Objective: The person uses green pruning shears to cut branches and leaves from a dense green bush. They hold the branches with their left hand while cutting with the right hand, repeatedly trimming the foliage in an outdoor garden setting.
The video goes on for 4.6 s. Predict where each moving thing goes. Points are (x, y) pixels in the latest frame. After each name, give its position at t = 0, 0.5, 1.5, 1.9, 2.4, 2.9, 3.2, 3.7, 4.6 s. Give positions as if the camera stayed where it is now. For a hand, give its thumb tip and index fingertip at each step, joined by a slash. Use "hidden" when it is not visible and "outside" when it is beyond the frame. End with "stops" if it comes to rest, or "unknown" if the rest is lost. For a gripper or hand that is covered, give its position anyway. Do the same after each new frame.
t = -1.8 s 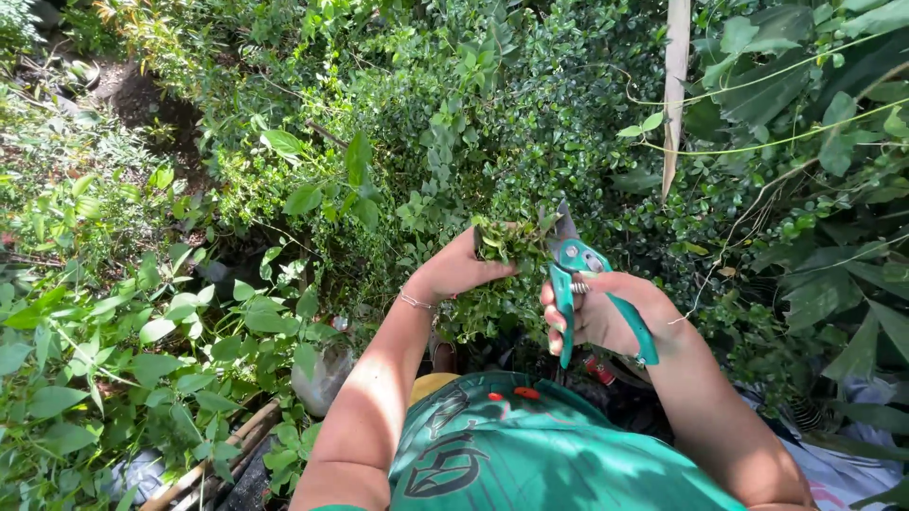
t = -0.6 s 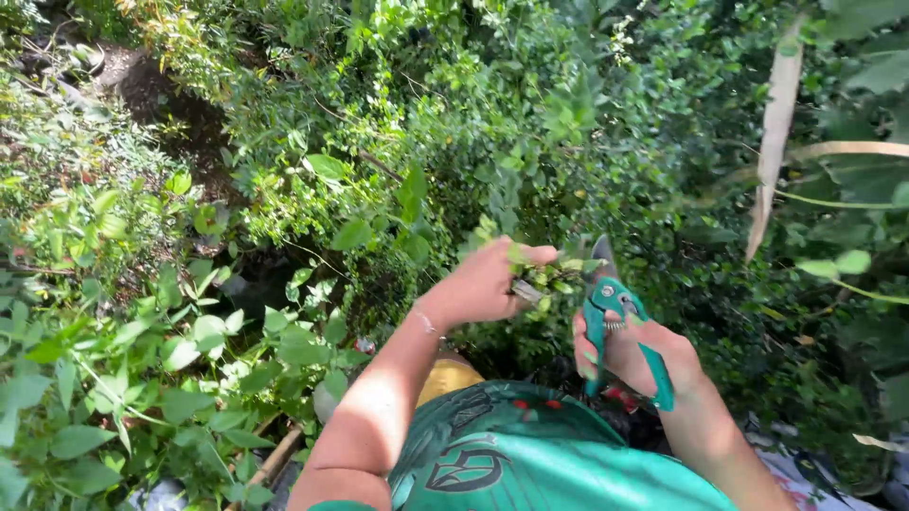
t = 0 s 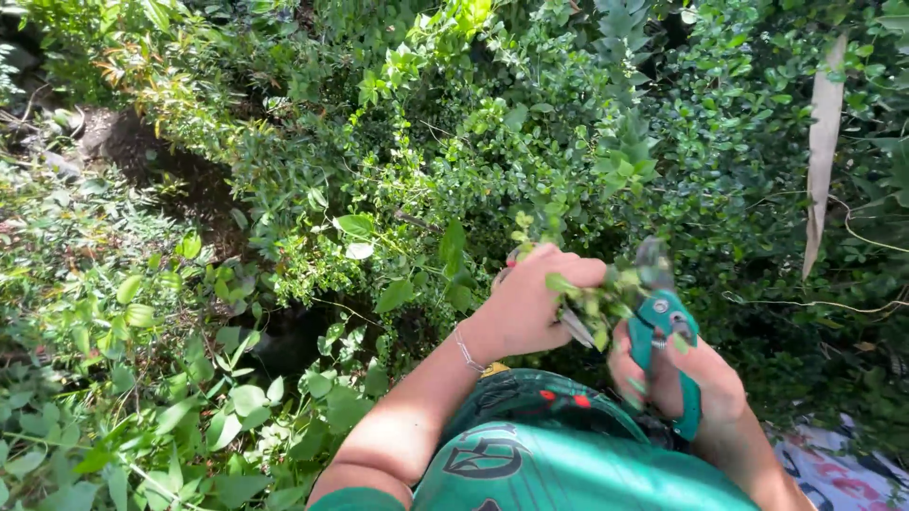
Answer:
green pruning shears: (662, 324) (825, 365) (561, 261) (549, 258) (544, 271) (543, 283) (538, 283) (554, 314) (611, 290)
red-handled scissors: (557, 308) (376, 204) (472, 213) (459, 219) (458, 227) (460, 239) (448, 257) (467, 124) (542, 203)
bunch of leafy sprigs: (589, 291) (400, 206) hidden hidden hidden hidden hidden hidden hidden
bunch of leafy sprigs: hidden hidden (498, 231) (487, 230) (488, 241) (492, 251) (480, 277) (486, 132) hidden
left hand: (579, 325)/(602, 278) (419, 221)/(437, 184) (507, 222)/(512, 217) (486, 238)/(499, 238) (481, 250)/(486, 252) (483, 260)/(484, 258) (473, 275)/(477, 277) (491, 143)/(490, 108) (550, 233)/(537, 211)
right hand: (678, 337)/(620, 338) (649, 313)/(614, 317) (543, 265)/(547, 277) (528, 254)/(535, 269) (521, 271)/(539, 287) (523, 285)/(532, 297) (521, 288)/(527, 301) (536, 321)/(546, 326) (594, 288)/(598, 303)

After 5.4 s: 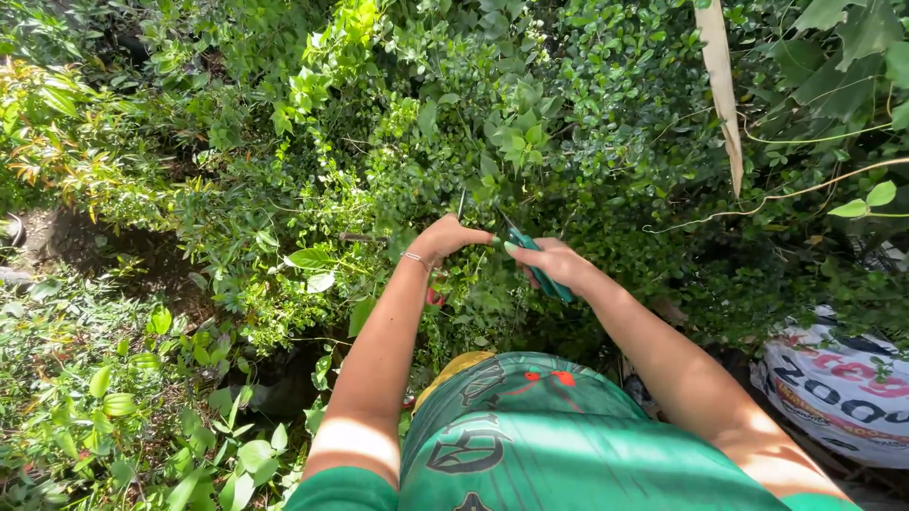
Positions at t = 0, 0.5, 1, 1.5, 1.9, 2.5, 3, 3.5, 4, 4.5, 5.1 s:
green pruning shears: (531, 253) (531, 250) (534, 252) (536, 253) (530, 249) (535, 247) (526, 254) (509, 214) (507, 214) (519, 216) (543, 228)
red-handled scissors: (452, 234) (457, 240) (471, 237) (468, 234) (451, 228) (374, 190) (460, 95) (453, 141) (438, 209) (445, 215) (482, 210)
bunch of leafy sprigs: (480, 263) (480, 264) (487, 247) (484, 237) (472, 231) (405, 179) (440, 58) hidden hidden hidden hidden
bunch of leafy sprigs: hidden hidden hidden hidden hidden hidden hidden hidden (472, 207) (477, 212) (502, 211)
left hand: (489, 241)/(482, 236) (490, 243)/(492, 242) (499, 249)/(498, 234) (497, 248)/(499, 235) (483, 244)/(486, 227) (412, 174)/(397, 154) (492, 104)/(512, 88) (476, 162)/(473, 141) (472, 192)/(464, 197) (481, 207)/(477, 210) (507, 227)/(492, 218)
right hand: (511, 248)/(523, 267) (512, 248)/(524, 267) (515, 251)/(531, 273) (519, 250)/(526, 270) (514, 250)/(525, 270) (531, 252)/(516, 260) (520, 252)/(503, 263) (503, 207)/(488, 224) (493, 205)/(493, 230) (507, 211)/(513, 238) (530, 226)/(535, 250)

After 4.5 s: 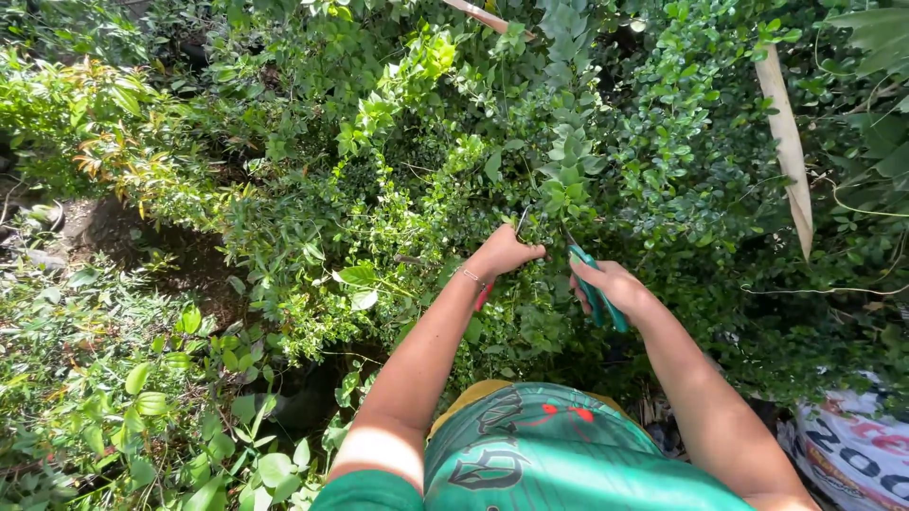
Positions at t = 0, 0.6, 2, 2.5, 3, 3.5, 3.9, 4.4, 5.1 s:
green pruning shears: (585, 267) (609, 282) (752, 307) (790, 318) (685, 298) (641, 314) (643, 334) (656, 334) (771, 286)
red-handled scissors: (504, 255) (543, 255) (600, 154) (624, 124) (573, 208) (544, 286) (551, 345) (558, 357) (541, 313)
bunch of leafy sprigs: (537, 255) (564, 258) (619, 163) (616, 70) hidden hidden hidden hidden hidden
bunch of leafy sprigs: hidden hidden hidden hidden hidden (572, 319) (582, 347) (592, 352) (581, 334)
left hand: (543, 252)/(537, 253) (569, 276)/(551, 264) (632, 176)/(637, 125) (659, 141)/(696, 123) (590, 237)/(591, 204) (592, 304)/(591, 287) (597, 329)/(590, 311) (602, 335)/(591, 314) (599, 315)/(577, 287)
right hand: (574, 261)/(575, 287) (597, 279)/(598, 303) (775, 293)/(712, 312) (822, 305)/(747, 322) (704, 291)/(658, 315) (632, 314)/(617, 325) (632, 337)/(628, 349) (650, 341)/(648, 357) (747, 290)/(757, 289)

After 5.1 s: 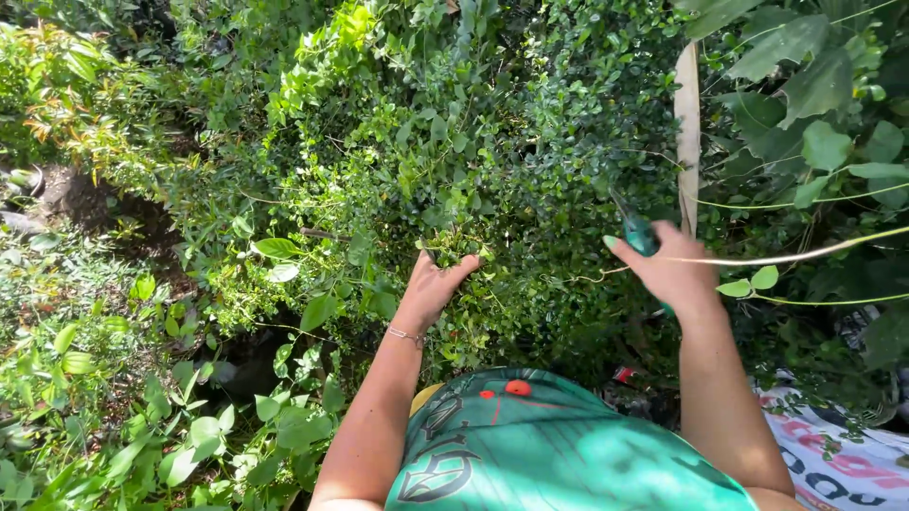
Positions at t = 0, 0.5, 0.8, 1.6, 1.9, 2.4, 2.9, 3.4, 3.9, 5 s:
green pruning shears: (641, 238) (618, 186) (570, 206) (606, 211) (604, 213) (560, 238) (566, 254) (566, 257) (554, 265) (559, 269)
red-handled scissors: (423, 258) (468, 247) (462, 246) (498, 262) (454, 273) (515, 316) (490, 279) (474, 266) (468, 278) (468, 316)
bunch of leafy sprigs: (462, 280) (501, 253) (500, 260) (530, 285) (488, 275) (525, 297) (534, 307) (516, 298) (500, 303) (485, 311)
left hand: (475, 261)/(463, 237) (515, 247)/(509, 224) (503, 245)/(502, 232) (548, 260)/(524, 248) (494, 244)/(487, 220) (505, 258)/(517, 254) (522, 273)/(546, 250) (513, 271)/(504, 247) (508, 290)/(499, 270) (493, 296)/(488, 282)
right hand: (615, 240)/(634, 243) (623, 224)/(632, 178) (583, 244)/(585, 202) (601, 236)/(593, 213) (595, 240)/(594, 227) (555, 263)/(558, 252) (556, 270)/(566, 275) (556, 274)/(566, 279) (547, 282)/(552, 286) (548, 292)/(559, 286)

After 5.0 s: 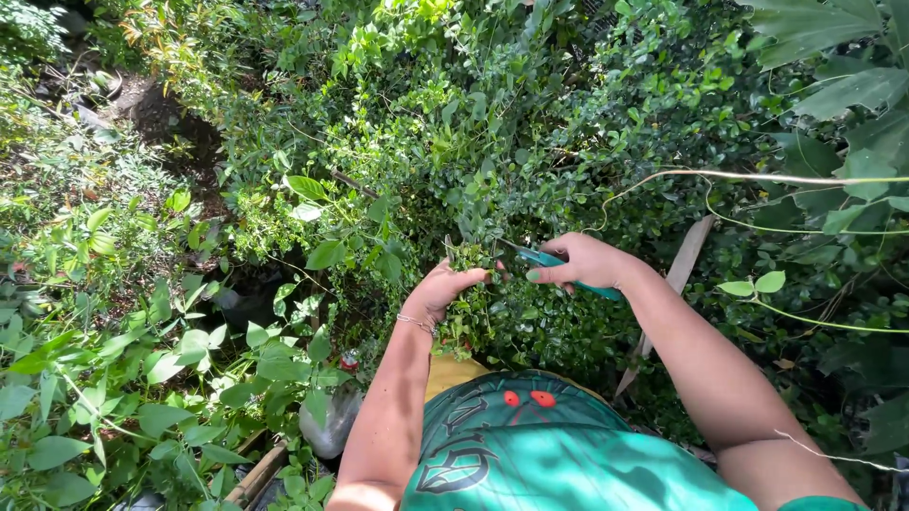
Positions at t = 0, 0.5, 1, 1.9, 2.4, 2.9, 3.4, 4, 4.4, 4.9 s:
green pruning shears: (550, 261) (612, 249) (675, 186) (523, 158) (485, 206) (475, 222) (525, 169) (485, 220) (473, 239) (462, 212)
red-handled scissors: (454, 287) (413, 255) (412, 196) (369, 115) (409, 165) (414, 139) (384, 153) (391, 157) (371, 174) (364, 197)
bunch of leafy sprigs: (472, 287) (444, 277) (446, 209) (396, 125) (419, 126) (457, 102) (380, 195) (391, 223) (373, 235) (377, 254)
left hand: (482, 274)/(483, 261) (453, 251)/(460, 240) (449, 192)/(444, 179) (411, 136)/(414, 111) (435, 196)/(459, 187) (435, 166)/(438, 167) (379, 182)/(388, 178) (394, 189)/(426, 185) (383, 207)/(396, 208) (381, 222)/(402, 220)
right hand: (532, 280)/(546, 279) (593, 254)/(588, 247) (655, 170)/(649, 182) (517, 187)/(538, 156) (480, 233)/(489, 203) (481, 249)/(491, 209) (509, 191)/(535, 172) (467, 220)/(457, 230) (449, 239)/(460, 257) (439, 212)/(449, 232)

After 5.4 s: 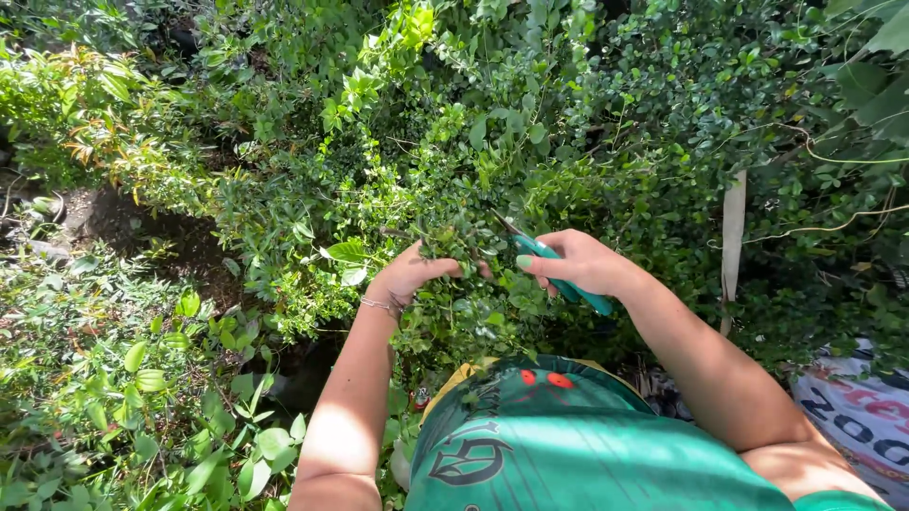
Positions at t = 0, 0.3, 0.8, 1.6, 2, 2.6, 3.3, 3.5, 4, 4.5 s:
green pruning shears: (543, 255) (539, 254) (604, 243) (674, 268) (620, 212) (564, 245) (564, 248) (571, 232) (583, 221) (604, 209)
red-handled scissors: (423, 251) (423, 232) (415, 150) (557, 39) (538, 88) (446, 262) (461, 243) (478, 215) (479, 211) (481, 144)
bunch of leafy sprigs: (454, 298) (456, 271) (448, 167) hidden hidden hidden hidden hidden hidden hidden
bunch of leafy sprigs: hidden hidden hidden hidden hidden (484, 259) (496, 268) (498, 265) (494, 179) (481, 107)
left hand: (461, 269)/(476, 254) (456, 251)/(458, 226) (459, 157)/(450, 120) (603, 77)/(592, 61) (541, 126)/(527, 109) (480, 212)/(487, 218) (503, 231)/(506, 223) (511, 230)/(512, 220) (513, 205)/(526, 184) (528, 151)/(541, 121)
right hand: (522, 265)/(534, 275) (522, 263)/(531, 274) (600, 237)/(575, 252) (691, 263)/(644, 273) (639, 204)/(594, 231) (559, 236)/(544, 265) (555, 241)/(546, 265) (561, 220)/(554, 249) (570, 211)/(567, 239) (596, 200)/(588, 231)

